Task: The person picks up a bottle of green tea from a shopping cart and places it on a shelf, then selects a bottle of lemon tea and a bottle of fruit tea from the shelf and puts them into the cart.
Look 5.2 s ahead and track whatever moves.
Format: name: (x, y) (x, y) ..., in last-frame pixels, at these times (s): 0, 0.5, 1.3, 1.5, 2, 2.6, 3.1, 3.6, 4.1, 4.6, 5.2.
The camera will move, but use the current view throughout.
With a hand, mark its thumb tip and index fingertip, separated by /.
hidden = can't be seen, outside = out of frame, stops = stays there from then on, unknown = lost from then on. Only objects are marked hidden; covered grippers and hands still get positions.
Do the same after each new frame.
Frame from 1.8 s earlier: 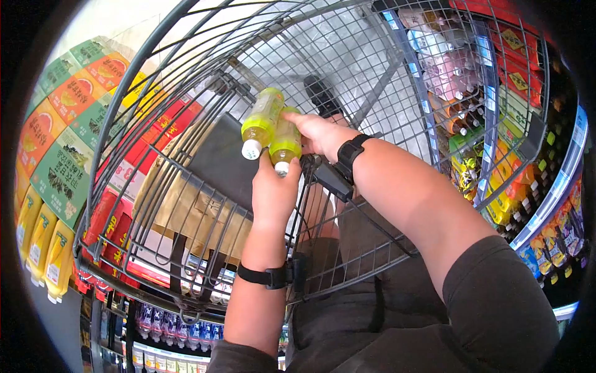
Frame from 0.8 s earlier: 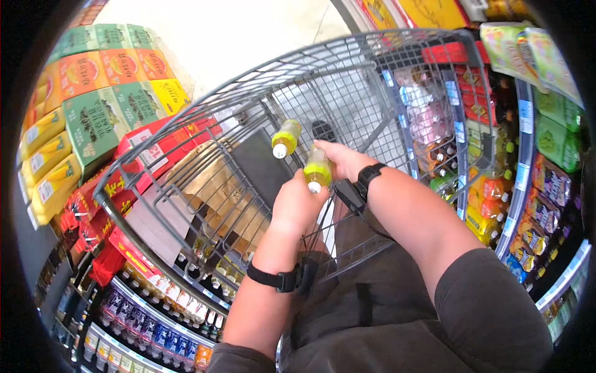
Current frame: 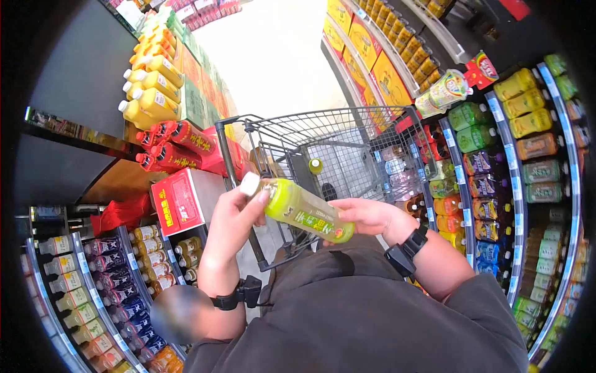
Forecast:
green tea bottle with white cap: (300, 209) (345, 262) (490, 274) (505, 278) (523, 284) (543, 254) (551, 234) (546, 229) (544, 232) (539, 232) (539, 232)
left hand: (268, 194)/(271, 192) (330, 227)/(337, 217) (474, 289)/(481, 261) (492, 292)/(497, 266) (513, 298)/(519, 276) (533, 271)/(540, 247) (539, 242)/(549, 226) (539, 242)/(548, 222) (539, 242)/(546, 223) (531, 237)/(538, 223) (531, 236)/(539, 223)
right hand: (337, 212)/(315, 214) (363, 298)/(337, 271) (465, 298)/(460, 274) (481, 297)/(479, 276) (503, 298)/(506, 280) (521, 279)/(531, 258) (533, 260)/(546, 247) (530, 256)/(544, 246) (530, 254)/(542, 246) (529, 254)/(540, 245) (536, 255)/(548, 245)

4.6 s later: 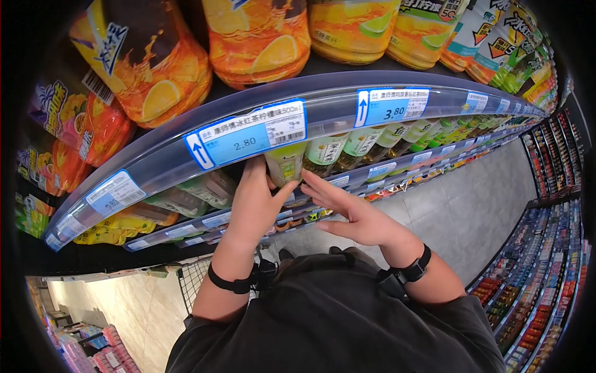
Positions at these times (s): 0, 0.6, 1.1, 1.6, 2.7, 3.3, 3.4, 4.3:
left hand: (294, 186)/(271, 156) (293, 187)/(270, 155) (291, 182)/(271, 154) (291, 183)/(274, 163) (267, 355)/(266, 345) outside outside outside
right hand: (321, 229)/(310, 172) (322, 228)/(308, 170) (309, 237)/(289, 212) (320, 237)/(301, 218) (394, 242)/(379, 242) (370, 295)/(358, 297) (363, 315)/(351, 317) outside

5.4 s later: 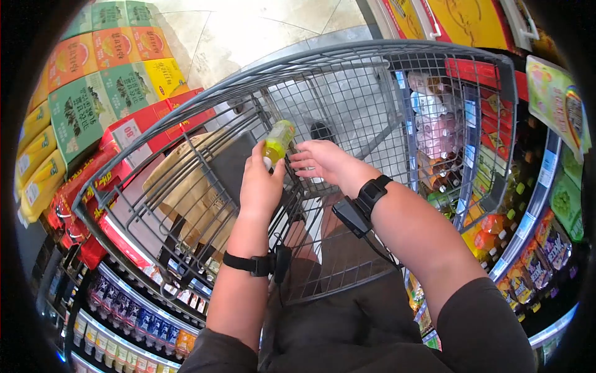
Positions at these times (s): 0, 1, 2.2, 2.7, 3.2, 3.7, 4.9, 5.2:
green tea bottle with white cap: (277, 143) (304, 185) outside outside outside outside outside outside
left hand: (279, 162)/(259, 143) (253, 269)/(242, 223) outside outside outside outside outside unknown
right hand: (298, 145)/(295, 149) (374, 162)/(342, 160) outside outside outside outside outside outside

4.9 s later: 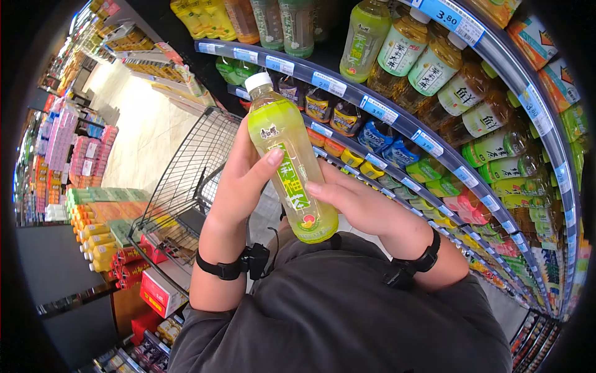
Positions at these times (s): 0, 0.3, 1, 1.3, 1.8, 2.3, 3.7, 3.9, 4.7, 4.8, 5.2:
green tea bottle with white cap: (291, 162) (288, 126) (289, 88) (293, 82) (306, 84) (305, 66) (330, 26) stops
left hand: (281, 149)/(276, 109) (276, 103)/(278, 75) (276, 70)/(288, 40) (281, 73)/(291, 36) (290, 39)/(300, 34) (294, 20)/(300, 12) (328, 10)/outside (337, 2)/outside (307, 10)/outside (277, 19)/outside (173, 74)/(177, 49)
right hand: (308, 181)/(286, 168) (297, 138)/(286, 121) (287, 81)/(293, 81) (288, 80)/(296, 75) (289, 117)/(307, 86) (294, 99)/(313, 67) (336, 131)/(330, 121) (346, 179)/(344, 187) (324, 210)/(321, 215) (328, 201)/(326, 207) (348, 211)/(349, 219)

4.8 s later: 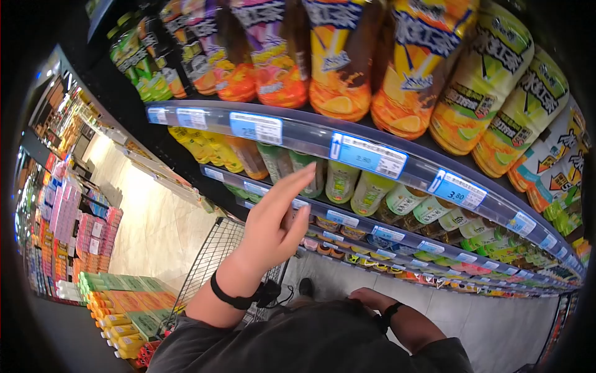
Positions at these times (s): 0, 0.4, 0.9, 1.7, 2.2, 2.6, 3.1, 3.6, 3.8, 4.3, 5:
gray wire shopping cart: (216, 256) (216, 256) (216, 256) (204, 334) (206, 319) (203, 305) (200, 295) (191, 288) (187, 285) (182, 282) (176, 290)
left hand: (302, 207)/(306, 173) (210, 254)/(207, 230) outside outside (211, 370)/(210, 372) (210, 371)/outside (206, 368)/outside (190, 358)/(192, 361) (185, 354)/(186, 356) (178, 347)/(179, 351) (179, 347)/(179, 352)
right hand: (349, 298)/(348, 302) (367, 302)/(369, 307) (414, 310)/(416, 316) (339, 342)/(340, 349) (292, 297)/(295, 300) (267, 266)/(273, 262) (244, 264)/(251, 263) (237, 257)/(242, 256) (233, 255)/(237, 253) (230, 252)/(231, 248) (265, 279)/(267, 280)

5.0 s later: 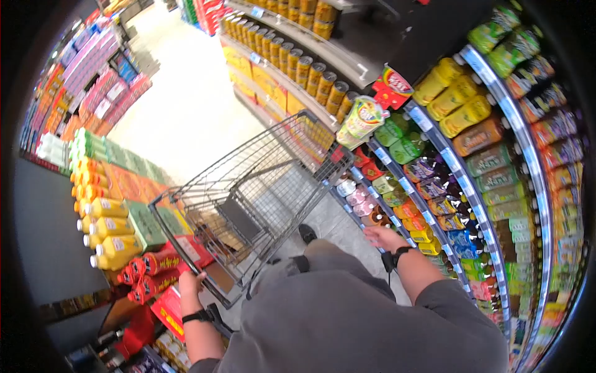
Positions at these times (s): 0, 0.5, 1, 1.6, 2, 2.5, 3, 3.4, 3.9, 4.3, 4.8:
gray wire shopping cart: (251, 200) (252, 197) (250, 176) stops
left hand: (204, 275)/(199, 281) (208, 277)/(199, 281) (219, 253)/(212, 258) (292, 238)/(279, 241) (348, 217)/(338, 216) (429, 146)/(431, 134) (461, 88)/(464, 69) (458, 78)/(457, 61) (457, 80)/(456, 61) (454, 83)/(458, 59) (446, 84)/(454, 74)
right hand: (370, 228)/(364, 229) (386, 281)/(381, 279) (407, 273)/(403, 273) (443, 258)/(439, 258) (455, 258)/(451, 256) (471, 224)/(468, 216) (479, 144)/(480, 115) (465, 97)/(463, 78) (459, 101)/(457, 81) (466, 107)/(466, 77) (463, 112)/(463, 81)

